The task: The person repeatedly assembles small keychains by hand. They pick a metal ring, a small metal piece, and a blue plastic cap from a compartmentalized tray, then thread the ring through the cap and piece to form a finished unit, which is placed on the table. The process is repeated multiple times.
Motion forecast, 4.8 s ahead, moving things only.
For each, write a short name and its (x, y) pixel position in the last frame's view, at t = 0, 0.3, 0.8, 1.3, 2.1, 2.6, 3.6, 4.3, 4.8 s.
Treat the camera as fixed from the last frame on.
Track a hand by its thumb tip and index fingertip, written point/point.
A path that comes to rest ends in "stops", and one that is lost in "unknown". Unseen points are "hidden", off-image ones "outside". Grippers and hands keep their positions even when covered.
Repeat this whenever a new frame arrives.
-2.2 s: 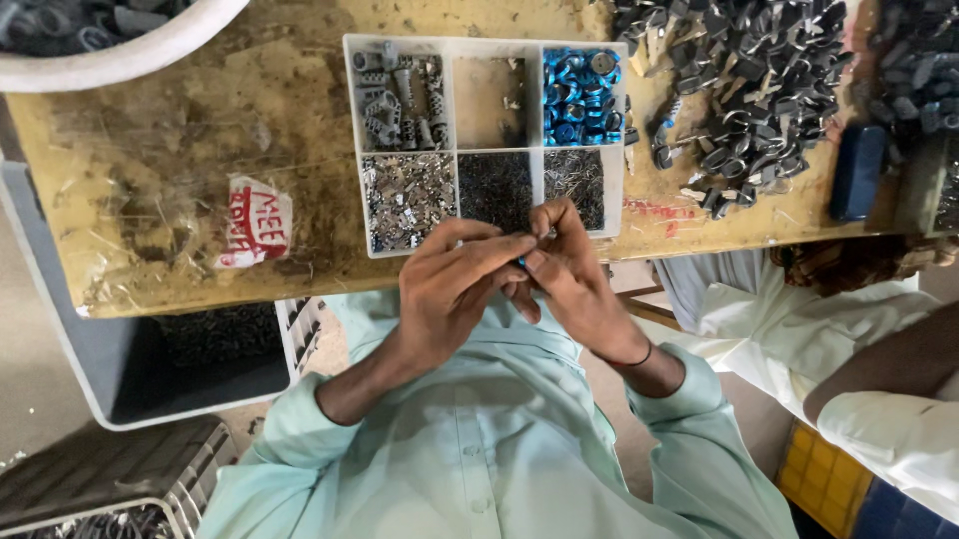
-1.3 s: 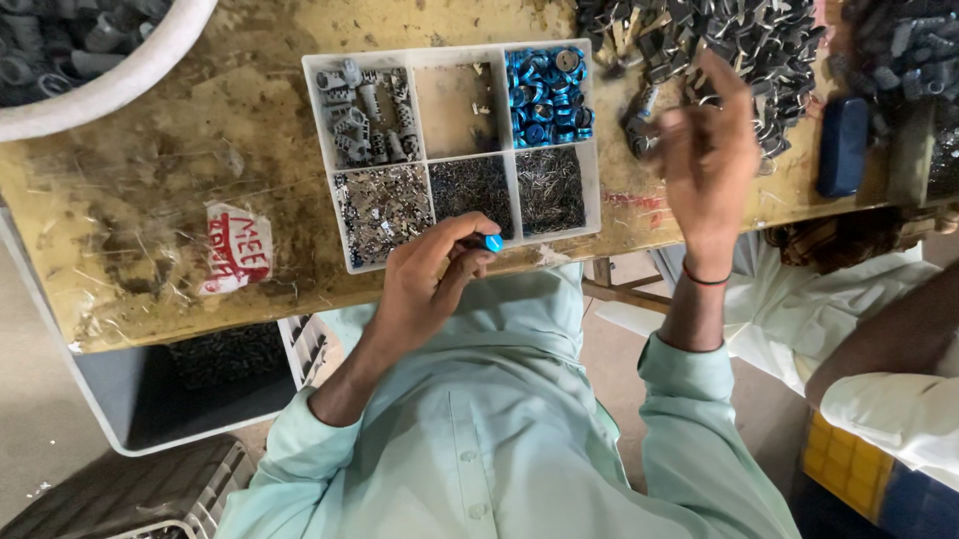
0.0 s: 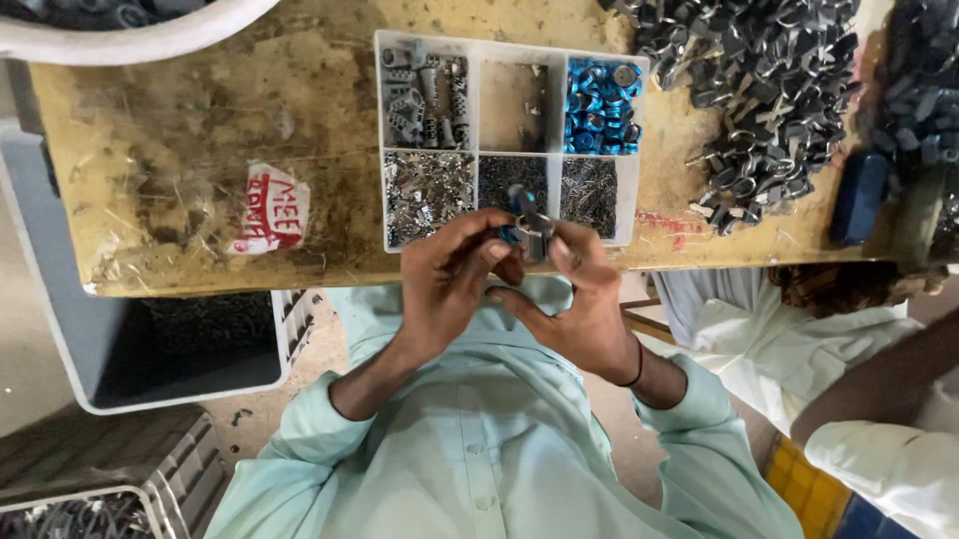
lock cylinder with blue cap: (508, 235) (509, 254) (522, 266) (528, 269) hidden hidden hidden hidden hidden
bunch of black-headed keys: (530, 223) (539, 233) (549, 246) (539, 248) hidden hidden hidden hidden hidden
left hand: (510, 250)/(515, 223) (507, 266)/(506, 234) (514, 273)/(518, 244) (521, 277)/(520, 249) (419, 227)/(428, 215) (451, 218)/(436, 204) (501, 233)/(511, 220) (510, 246)/(511, 234) (508, 247)/(509, 238)
right hand: (506, 295)/(556, 238) (517, 285)/(535, 245) (525, 287)/(549, 253) (516, 295)/(547, 256) (529, 208)/(535, 195) (534, 198)/(536, 187) (540, 215)/(524, 227) (529, 238)/(550, 209) (599, 206)/(605, 192)

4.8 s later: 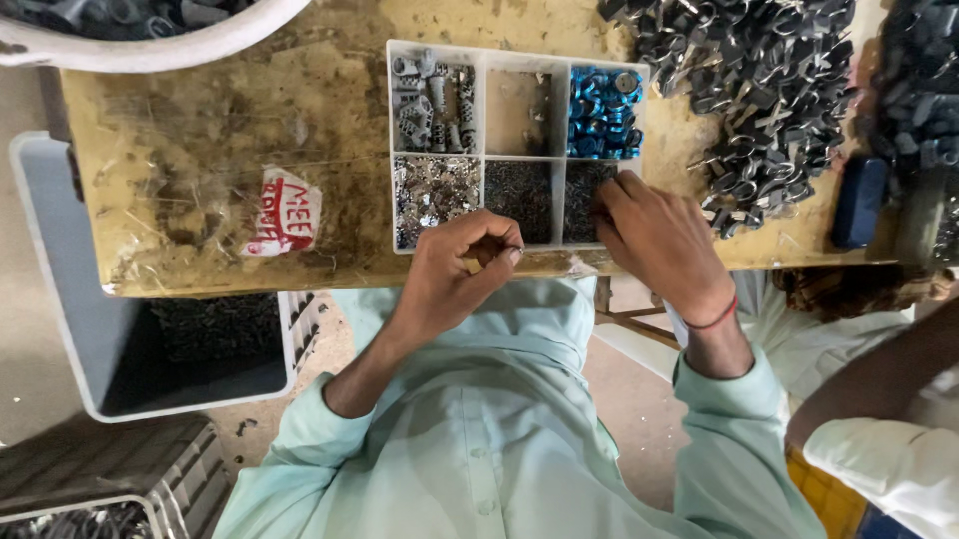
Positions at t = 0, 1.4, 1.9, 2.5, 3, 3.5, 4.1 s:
grey lock cylinder: hidden hidden hidden (523, 208) (536, 229) (525, 247) (531, 252)
right hand: (601, 213)/(607, 198) (539, 262)/(551, 250) (535, 212)/(531, 189) (551, 224)/(512, 191) (559, 245)/(519, 240) (558, 260)/(523, 241) (543, 248)/(538, 236)

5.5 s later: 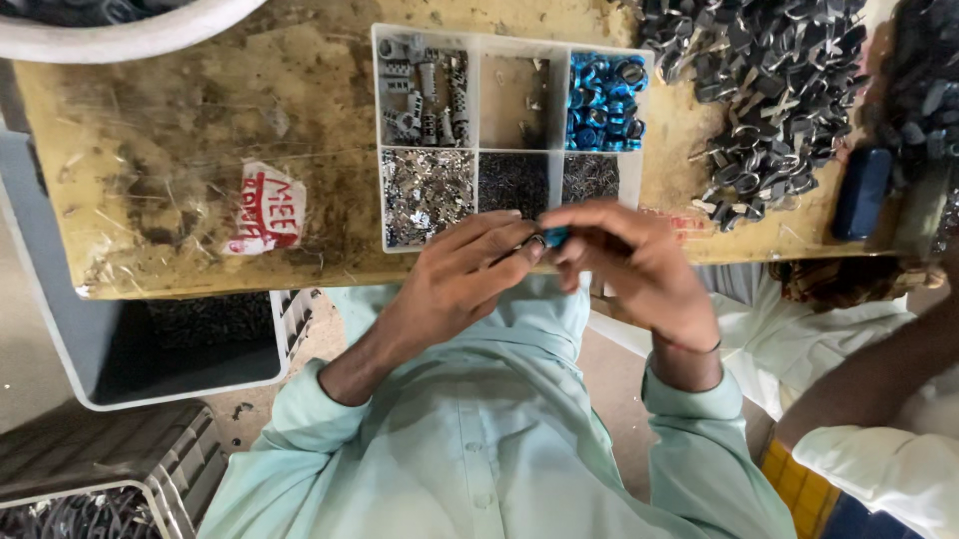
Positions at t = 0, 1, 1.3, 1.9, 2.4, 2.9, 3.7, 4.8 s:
bunch of black-headed keys: hidden hidden hidden (562, 257) (560, 275) (676, 153) stops
grey lock cylinder: (530, 244) (512, 282) (513, 271) (522, 262) (599, 191) (685, 110) stops
blue cap: (553, 237) (523, 285) (526, 277) (534, 263) hidden hidden (692, 97) (692, 97)
left hand: (519, 272)/(529, 253) (524, 306)/(540, 267) (528, 287)/(539, 259) (535, 278)/(543, 244) (553, 296)/(560, 248) (430, 227)/(430, 210) (429, 224)/(420, 222) (513, 221)/(520, 204)
right hand: (576, 245)/(557, 218) (526, 290)/(527, 236) (725, 159)/(723, 148) (577, 264)/(587, 248) (577, 278)/(566, 250) (813, 194)/(784, 154) (528, 218)/(530, 207) (538, 214)/(524, 219)

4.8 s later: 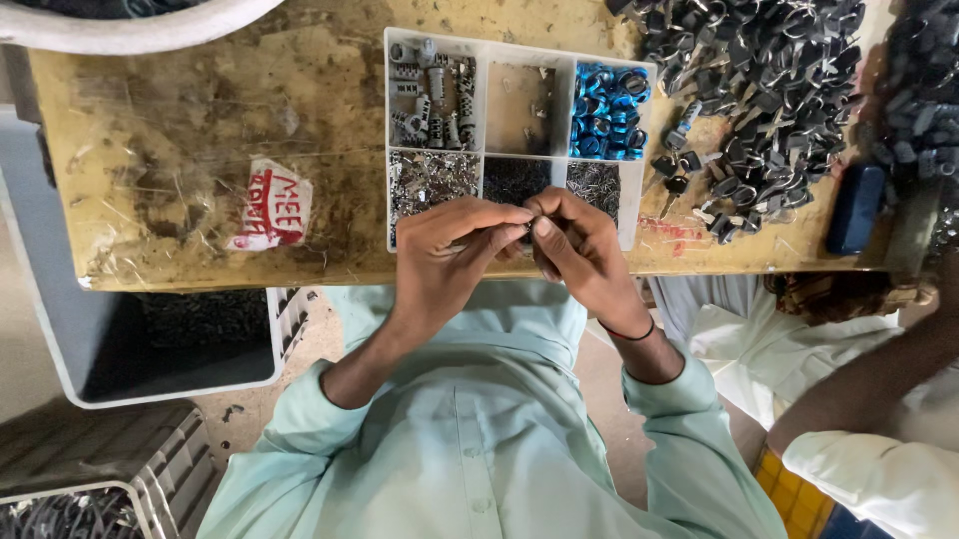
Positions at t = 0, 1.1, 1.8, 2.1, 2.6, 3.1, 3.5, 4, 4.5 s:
small metal piece with spring: (530, 222) (520, 231) (508, 220) (505, 226) (499, 226) (497, 224) (519, 240) (533, 248) (528, 249)
left hand: (516, 227)/(523, 210) (509, 240)/(513, 213) (500, 225)/(504, 215) (499, 230)/(503, 219) (496, 231)/(499, 222) (491, 229)/(495, 218) (512, 243)/(516, 232) (522, 249)/(529, 243) (520, 250)/(527, 241)
right hand: (540, 221)/(526, 225) (529, 235)/(536, 228) (592, 216)/(600, 210) (590, 209)/(601, 197) (591, 208)/(596, 197) (611, 209)/(620, 199) (543, 265)/(543, 255) (539, 264)/(549, 247) (537, 266)/(545, 245)

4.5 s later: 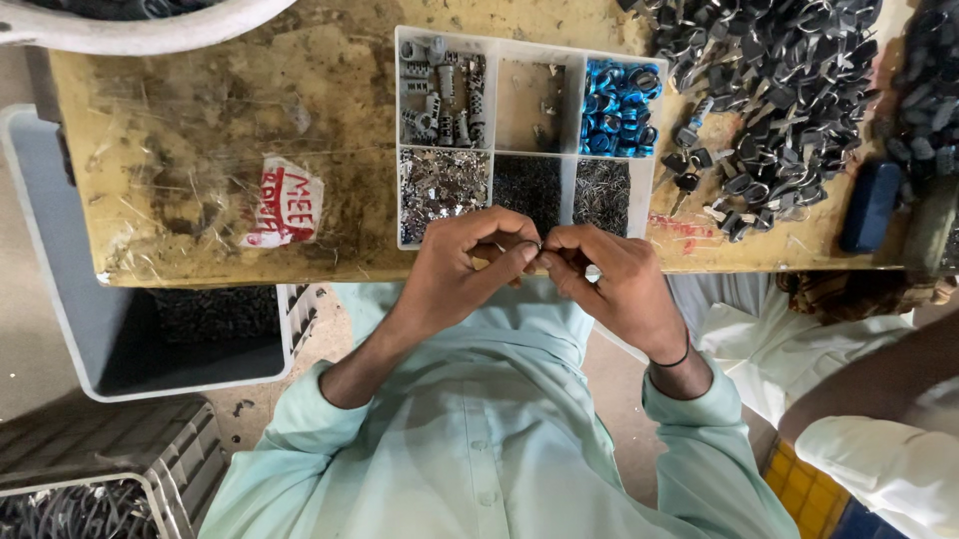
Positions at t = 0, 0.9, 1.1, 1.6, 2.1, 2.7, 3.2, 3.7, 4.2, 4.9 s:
bunch of black-headed keys: (686, 163) (686, 163) (686, 163) (686, 163) (686, 163) (686, 163) (686, 163) (686, 163) (686, 163) (643, 253)
grey lock cylinder: hidden hidden hidden (538, 201) (533, 219) (531, 236) (533, 246) (543, 240) (533, 270) (538, 250)
blue cap: hidden hidden hidden hidden hidden hidden hidden (559, 241) (544, 274) (549, 253)
small metal piece with spring: (538, 247) (532, 252) (527, 243) (513, 228) (518, 229) hidden hidden hidden hidden hidden
left hand: (530, 248)/(536, 238) (524, 253)/(531, 250) (516, 245)/(523, 242) (505, 234)/(512, 228) (510, 233)/(510, 232) (512, 240)/(503, 241) (529, 256)/(531, 235) (525, 265)/(543, 251) (541, 285)/(551, 252) (546, 260)/(559, 232)
right hand: (546, 264)/(554, 243) (557, 235)/(554, 206) (489, 130)/(489, 96) (542, 214)/(525, 185) (547, 213)/(534, 195) (569, 237)/(539, 222) (641, 130)/(645, 135) (575, 241)/(567, 231) (550, 263)/(574, 236) (648, 247)/(641, 237)

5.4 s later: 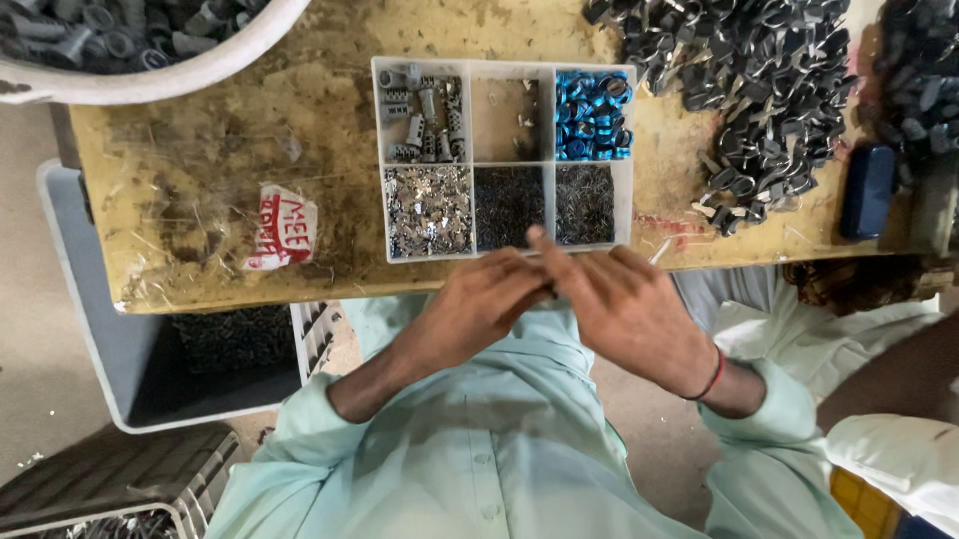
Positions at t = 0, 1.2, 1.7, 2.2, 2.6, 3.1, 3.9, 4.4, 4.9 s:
small metal piece with spring: hidden hidden (522, 251) (513, 257) (507, 261) (483, 235) (503, 232) (499, 237) (504, 250)
left hand: (532, 308)/(555, 267) (457, 246)/(442, 236) (506, 255)/(503, 243) (499, 261)/(505, 242) (495, 262)/(500, 240) (481, 244)/(483, 234) (497, 242)/(497, 230) (494, 242)/(491, 235) (499, 254)/(496, 245)
right hand: (579, 287)/(552, 230) (531, 219)/(536, 209) (537, 248)/(531, 249) (525, 259)/(519, 257) (515, 264)/(514, 254) (502, 179)/(494, 167) (566, 54)/(567, 60) (530, 204)/(530, 180) (536, 211)/(526, 184)

